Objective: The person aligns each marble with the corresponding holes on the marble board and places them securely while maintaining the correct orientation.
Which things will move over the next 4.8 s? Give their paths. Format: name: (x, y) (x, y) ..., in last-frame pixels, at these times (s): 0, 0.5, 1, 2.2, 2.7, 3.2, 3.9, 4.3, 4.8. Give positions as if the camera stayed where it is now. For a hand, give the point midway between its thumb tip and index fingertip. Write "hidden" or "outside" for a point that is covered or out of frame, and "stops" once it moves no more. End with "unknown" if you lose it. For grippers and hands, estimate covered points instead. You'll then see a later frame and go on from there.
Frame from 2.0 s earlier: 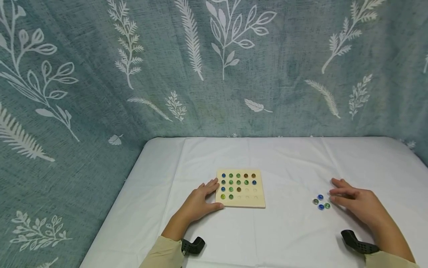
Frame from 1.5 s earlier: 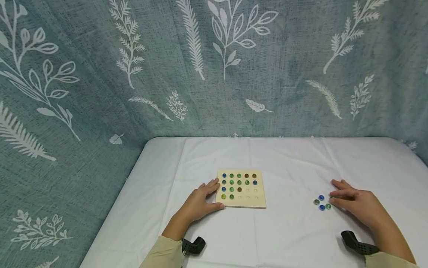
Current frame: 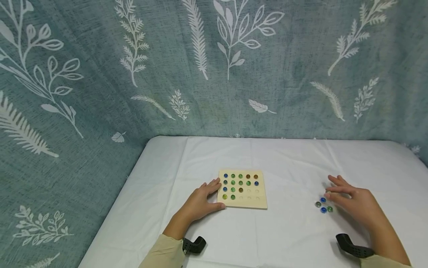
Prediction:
green glass marble: (328, 193) (273, 190) (246, 195) hidden (241, 198) stops
right hand: (324, 187) (274, 187) (247, 194) unknown

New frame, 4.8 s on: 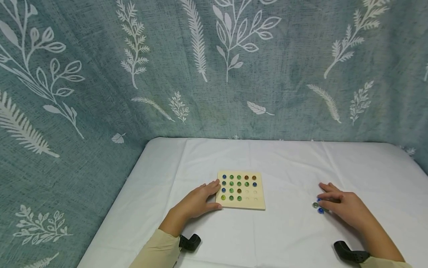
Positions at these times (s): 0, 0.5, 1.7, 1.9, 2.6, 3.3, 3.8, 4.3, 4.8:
blue glass marble: (320, 200) (319, 199) (262, 184) (255, 184) (248, 191) stops
right hand: (317, 195) (316, 195) (264, 181) (258, 182) (249, 189) (249, 189) (250, 189) (277, 185) (311, 187)

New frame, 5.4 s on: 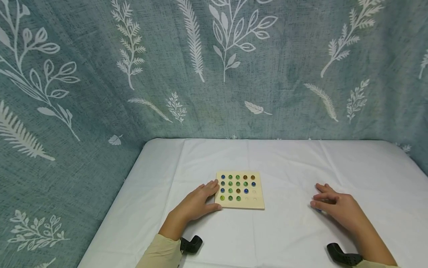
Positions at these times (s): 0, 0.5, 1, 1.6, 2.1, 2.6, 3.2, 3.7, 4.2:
dark olive glass marble: (313, 202) (312, 203) (311, 204) (311, 202) (312, 201) (280, 187) (255, 191) stops

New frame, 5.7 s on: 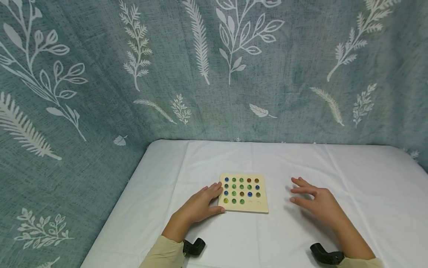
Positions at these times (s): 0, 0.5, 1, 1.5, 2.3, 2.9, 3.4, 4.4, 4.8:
light green glass marble: (331, 212) (331, 212) (331, 212) (331, 213) (331, 212) (331, 206) (292, 198) (252, 201) (251, 202)
right hand: (291, 191) (324, 198) (332, 206) (328, 207) (328, 207) (327, 200) (290, 194) (254, 199) (253, 201)

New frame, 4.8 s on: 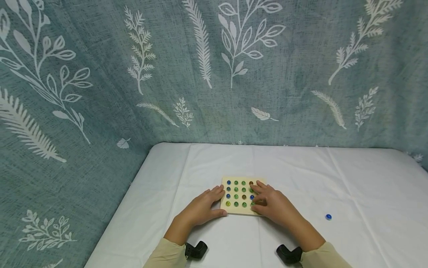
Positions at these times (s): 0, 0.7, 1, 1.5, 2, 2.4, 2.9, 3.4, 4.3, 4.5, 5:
blue glass marble: (328, 217) (328, 217) (328, 217) (328, 217) (328, 217) (328, 218) (328, 218) (330, 216) (311, 205) (291, 201) (267, 204)
right hand: (255, 204) (255, 204) (258, 203) (291, 196) (320, 200) (323, 207) (324, 211) (327, 211) (309, 201) (290, 198) (267, 201)

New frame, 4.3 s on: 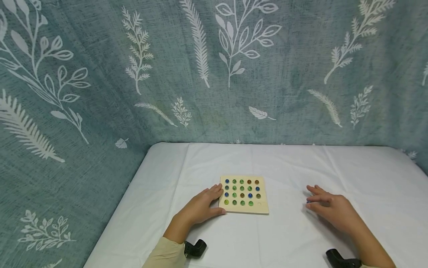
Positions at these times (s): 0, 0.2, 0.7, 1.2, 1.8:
blue glass marble: (308, 203) (288, 199) (265, 202) (260, 203) hidden
right hand: (306, 199) (287, 196) (265, 199) (260, 201) unknown

